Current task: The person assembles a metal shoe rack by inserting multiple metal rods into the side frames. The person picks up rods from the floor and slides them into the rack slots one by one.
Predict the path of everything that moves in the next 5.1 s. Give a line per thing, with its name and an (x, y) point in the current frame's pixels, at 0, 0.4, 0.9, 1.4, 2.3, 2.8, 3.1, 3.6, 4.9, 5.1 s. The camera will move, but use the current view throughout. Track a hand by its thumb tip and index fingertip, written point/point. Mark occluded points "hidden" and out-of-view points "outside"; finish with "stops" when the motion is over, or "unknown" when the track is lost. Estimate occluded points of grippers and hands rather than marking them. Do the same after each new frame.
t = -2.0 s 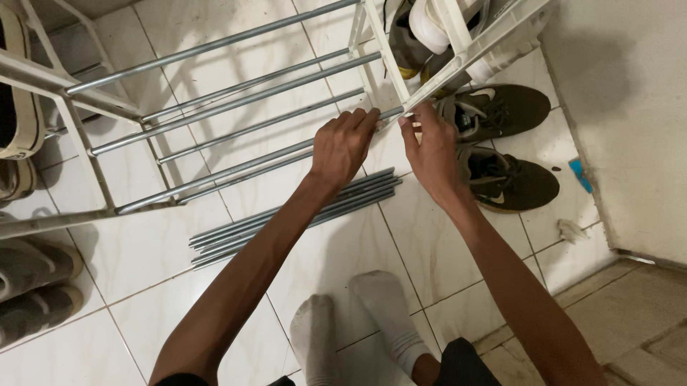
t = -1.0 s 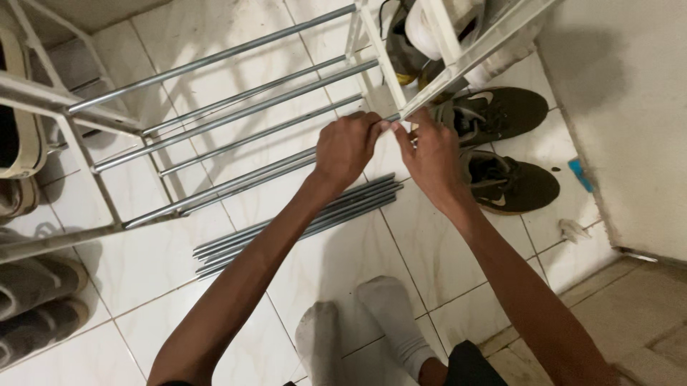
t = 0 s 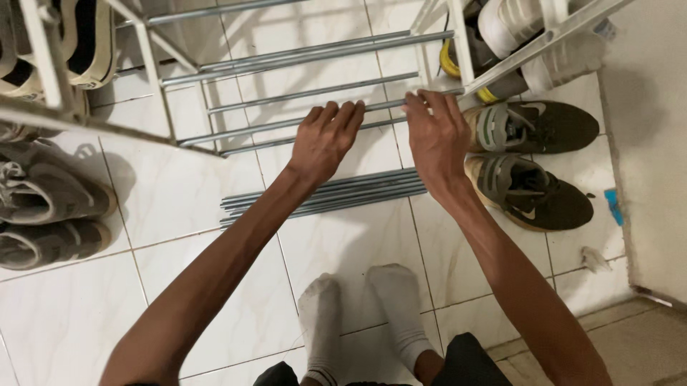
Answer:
gray metal rod: hidden hidden hidden hidden (317, 202) (318, 196) (320, 192) (326, 171) (585, 105) (608, 84)
left hand: (342, 126)/(357, 102) (347, 116)/(359, 89) (310, 133)/(318, 94) (308, 123)/(314, 78) (248, 215)/(255, 207) (250, 214)/(256, 208) (253, 212)/(257, 202) (233, 189)/(241, 177) (190, 183)/(195, 151) (161, 211)/(138, 182)
right hand: (406, 108)/(410, 95) (379, 116)/(389, 91) (353, 130)/(363, 95) (344, 116)/(352, 80) (282, 201)/(278, 201) (280, 200)/(273, 197) (287, 198)/(277, 195) (272, 183)/(263, 173) (232, 173)/(232, 132) (221, 134)/(235, 101)

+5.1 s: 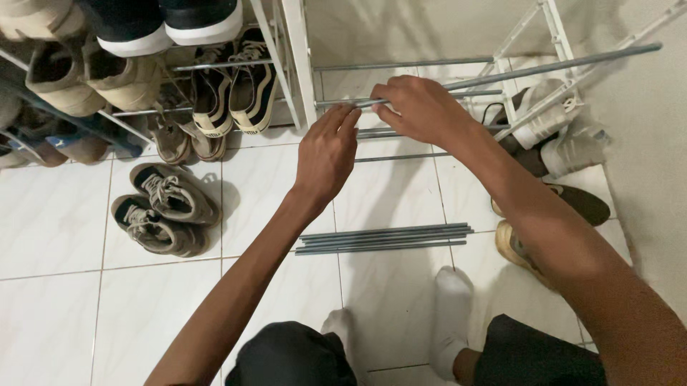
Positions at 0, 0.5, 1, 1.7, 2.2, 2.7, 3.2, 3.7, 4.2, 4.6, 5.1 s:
gray metal rod: (505, 76) (493, 89) (498, 88) (508, 87) (503, 90) (499, 92) (499, 91) (487, 111) (473, 103) (445, 101) (439, 101)
left hand: (352, 130)/(356, 111) (353, 122)/(320, 83) (376, 114)/(331, 76) (363, 113)/(342, 91) (357, 110)/(348, 101) (359, 108)/(345, 102) (357, 110)/(345, 103) (354, 112)/(347, 112) (464, 93)/(466, 84) (552, 105)/(557, 89) (575, 98)/(576, 87)
right hand: (376, 108)/(380, 100) (391, 97)/(395, 93) (390, 93)/(388, 83) (391, 104)/(389, 96) (383, 108)/(380, 100) (373, 103)/(373, 105) (379, 112)/(379, 100) (370, 114)/(365, 100) (467, 113)/(472, 101) (568, 101)/(573, 92) (588, 89)/(598, 87)

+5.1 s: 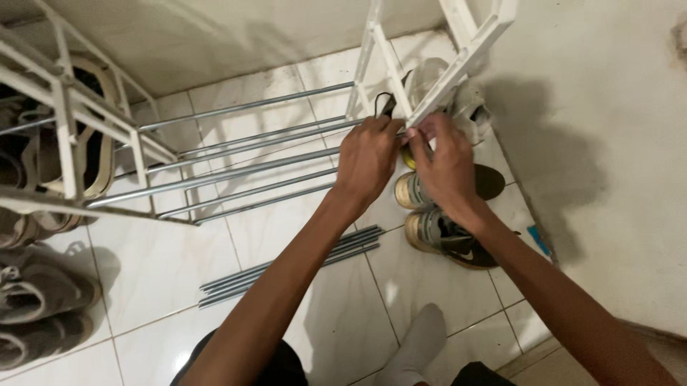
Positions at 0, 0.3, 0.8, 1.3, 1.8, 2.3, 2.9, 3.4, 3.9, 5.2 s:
gray metal rod: (249, 169) (251, 163) (253, 159) (257, 160) (260, 164) (262, 164) (264, 165) (264, 169) (267, 163) (274, 165)
left hand: (403, 140)/(402, 126) (397, 136)/(403, 124) (391, 129)/(406, 118) (390, 135)/(385, 130) (391, 132)/(390, 130) (388, 134)/(375, 134) (390, 132)/(374, 139) (394, 127)/(373, 145) (378, 145)/(393, 124) (297, 216)/(286, 183)
right hand: (410, 131)/(420, 127) (408, 123)/(415, 111) (411, 126)/(417, 109) (411, 132)/(419, 120) (413, 134)/(418, 122) (406, 131)/(419, 120) (408, 133)/(421, 109) (405, 132)/(417, 105) (410, 130)/(420, 128) (329, 199)/(327, 171)

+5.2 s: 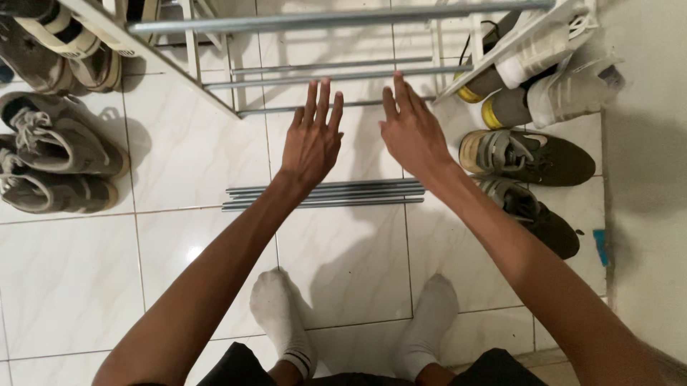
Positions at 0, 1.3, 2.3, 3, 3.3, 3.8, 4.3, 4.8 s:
gray metal rod: hidden (320, 194) (328, 173) (357, 183) (372, 176) (301, 128) (366, 86) (485, 18)
left hand: (340, 136)/(338, 93) (309, 197)/(313, 197) (312, 180)/(318, 171) (319, 197)/(337, 183) (295, 197)/(316, 177) (232, 178)/(238, 150) (248, 154)/(269, 106) (299, 78)/(338, 2)
right hand: (382, 125)/(390, 89) (349, 194)/(346, 191) (355, 172)/(354, 166) (360, 199)/(369, 185) (374, 188)/(380, 173) (358, 130)/(327, 109) (370, 98)/(376, 71) (393, 46)/(403, 25)

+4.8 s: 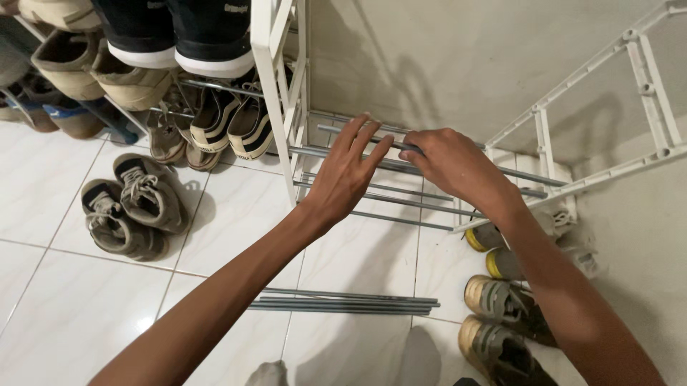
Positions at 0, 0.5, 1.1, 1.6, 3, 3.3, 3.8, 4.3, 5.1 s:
gray metal rod: (440, 154) (451, 153) (444, 171) (448, 166) (447, 158) (445, 157) (444, 159) (442, 159) (433, 151)
left hand: (360, 161)/(385, 136) (337, 174)/(354, 159) (332, 217)/(347, 204) (321, 181)/(315, 149) (331, 169)/(294, 142) (330, 170)/(298, 142) (330, 168)/(300, 139) (330, 169)/(301, 136) (334, 176)/(304, 134)
right hand: (403, 156)/(408, 151) (401, 154)/(406, 152) (377, 173)/(386, 165) (382, 165)/(360, 146) (348, 147)/(345, 142) (345, 145)/(343, 139) (345, 146)/(344, 142) (341, 146)/(343, 142) (333, 144)/(334, 143)

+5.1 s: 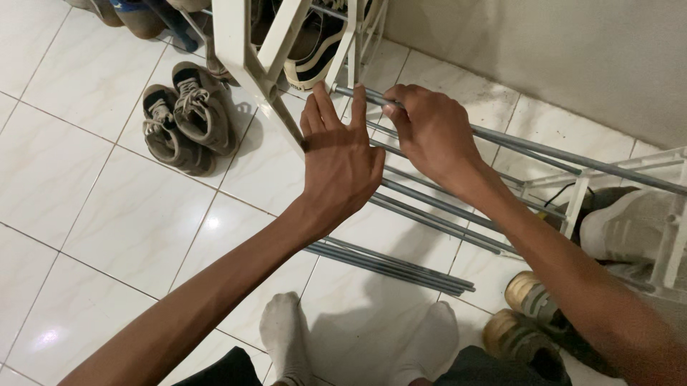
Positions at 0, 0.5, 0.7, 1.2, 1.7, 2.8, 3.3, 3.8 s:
gray metal rod: (515, 142) (516, 150) (517, 151) (518, 149) (513, 153) (509, 157) (513, 160) (496, 155)
left hand: (378, 146)/(354, 87) (381, 152)/(356, 92) (376, 150)/(356, 90) (379, 152)/(357, 90) (375, 153)/(357, 93) (371, 152)/(359, 93) (370, 150)/(358, 92) (445, 156)/(467, 127)
right hand: (387, 106)/(389, 104) (377, 101)/(380, 114) (377, 107)/(379, 97) (373, 100)/(374, 100) (379, 112)/(385, 102) (379, 116)/(382, 107) (379, 118)/(386, 107) (498, 171)/(502, 149)

